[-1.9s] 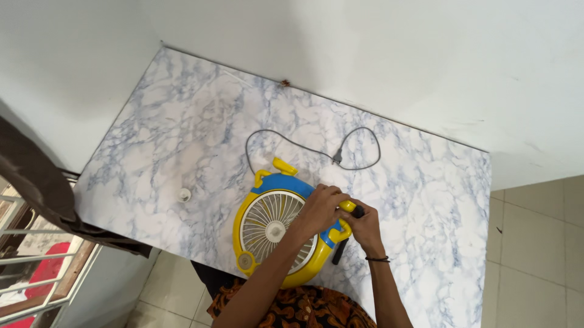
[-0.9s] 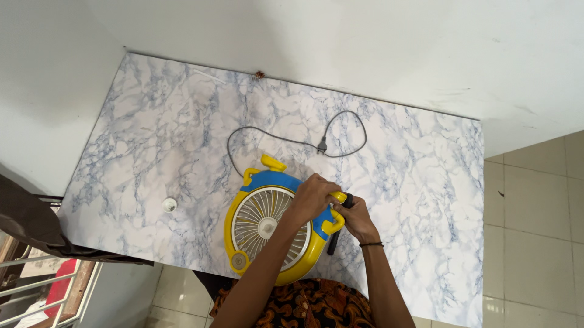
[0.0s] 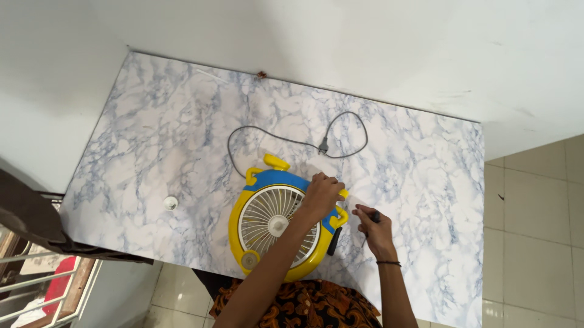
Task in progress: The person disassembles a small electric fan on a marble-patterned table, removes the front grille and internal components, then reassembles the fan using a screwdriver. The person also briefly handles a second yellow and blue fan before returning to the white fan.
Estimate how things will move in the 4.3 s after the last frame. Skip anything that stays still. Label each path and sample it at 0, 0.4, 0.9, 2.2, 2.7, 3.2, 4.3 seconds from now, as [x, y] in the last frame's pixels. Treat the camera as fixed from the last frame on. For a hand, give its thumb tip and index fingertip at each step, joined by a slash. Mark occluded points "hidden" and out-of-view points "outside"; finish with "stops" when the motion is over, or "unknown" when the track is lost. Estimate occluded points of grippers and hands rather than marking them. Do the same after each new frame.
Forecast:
small electric fan with yellow and blue front and white back: [281, 221] [287, 225] [284, 220] [284, 220] [284, 220] [284, 220] [257, 200]
black-handled screwdriver: [372, 220] [376, 220] [329, 228] [349, 221] [360, 220] hidden [328, 218]
left hand: [342, 198]/[342, 189] [326, 210]/[326, 200] [294, 236]/[296, 222] [157, 211]/[152, 213] [170, 234]/[161, 228] [212, 223]/[192, 219] [286, 230]/[273, 196]
right hand: [360, 211]/[356, 207] [361, 210]/[359, 203] [309, 227]/[309, 212] [333, 212]/[332, 206] [346, 210]/[345, 205] [346, 215]/[346, 213] [310, 212]/[306, 203]

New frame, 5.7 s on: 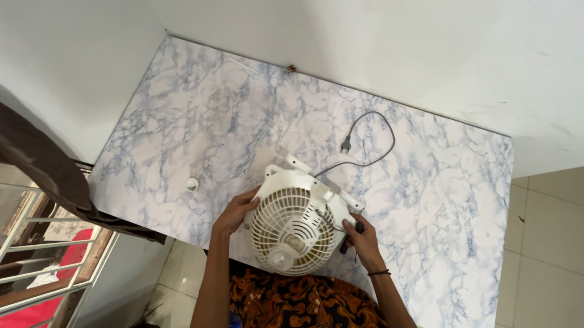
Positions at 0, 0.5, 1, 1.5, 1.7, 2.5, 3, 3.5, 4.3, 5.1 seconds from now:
small electric fan with yellow and blue front and white back: [294, 221] [295, 220] [294, 210] [291, 202] [281, 182] [267, 156] stops
black-handled screwdriver: [356, 230] [355, 231] [369, 226] [364, 227] [354, 232] [331, 212] [427, 199] [432, 327] [383, 200] [379, 170]
black-handled screwdriver: [345, 246] [345, 246] [345, 246] [345, 246] [345, 246] [345, 246] [345, 246] [345, 246] [375, 190] [376, 158]
grey power cord with plug: [389, 151] [389, 151] [389, 151] [389, 151] [389, 151] [385, 187] [413, 190] [394, 152] stops
left hand: [259, 199]/[262, 187] [260, 190]/[262, 183] [262, 200]/[259, 187] [299, 249]/[295, 203] [267, 211]/[271, 187] [291, 180]/[268, 158] [281, 173]/[257, 165] [281, 176]/[255, 167] stops
right hand: [344, 220]/[343, 214] [341, 226]/[345, 217] [359, 224]/[358, 218] [355, 222]/[355, 212] [346, 233]/[342, 221] [322, 214]/[326, 214] [418, 193]/[419, 190] [425, 307]/[429, 322] [376, 197]/[378, 196] [371, 169]/[378, 172]

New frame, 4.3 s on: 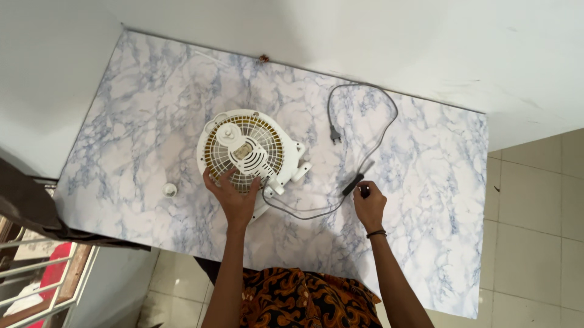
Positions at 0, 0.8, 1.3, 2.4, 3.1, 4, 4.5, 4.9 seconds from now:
small electric fan with yellow and blue front and white back: [245, 157] [245, 156] [245, 154] [259, 178] stops
black-handled screwdriver: [364, 190] [359, 160] [319, 203] [324, 199] [312, 201] [320, 204] stops
black-handled screwdriver: [355, 181] [355, 148] stops
left hand: [258, 179]/[232, 169] [258, 180]/[233, 168] [253, 179]/[226, 168] [277, 219]/[264, 195] [269, 225]/[260, 205] [313, 206]/[318, 201] [313, 200]/[310, 200] [315, 204]/[309, 201]
right hand: [357, 188]/[359, 186] [351, 159]/[358, 162] [313, 203]/[311, 201] [323, 197]/[327, 196] [308, 204]/[316, 197] [312, 205]/[313, 197] stops

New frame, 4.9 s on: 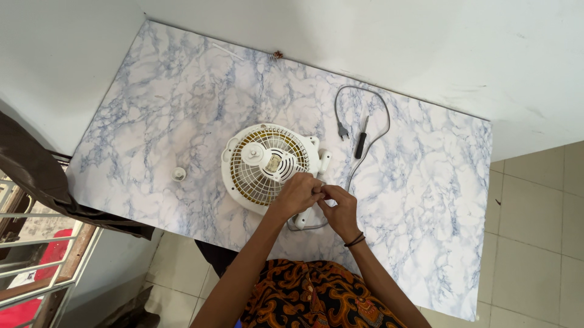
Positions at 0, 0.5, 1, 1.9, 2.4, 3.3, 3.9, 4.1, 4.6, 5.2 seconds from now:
right hand: [318, 199]/[321, 189] [318, 196]/[324, 188] [319, 197]/[321, 188] [318, 201]/[323, 184] [318, 201]/[323, 180] [317, 196]/[325, 172] [318, 201]/[323, 173] [322, 196]/[327, 171] [318, 201]/[323, 174] [320, 193]/[319, 173]

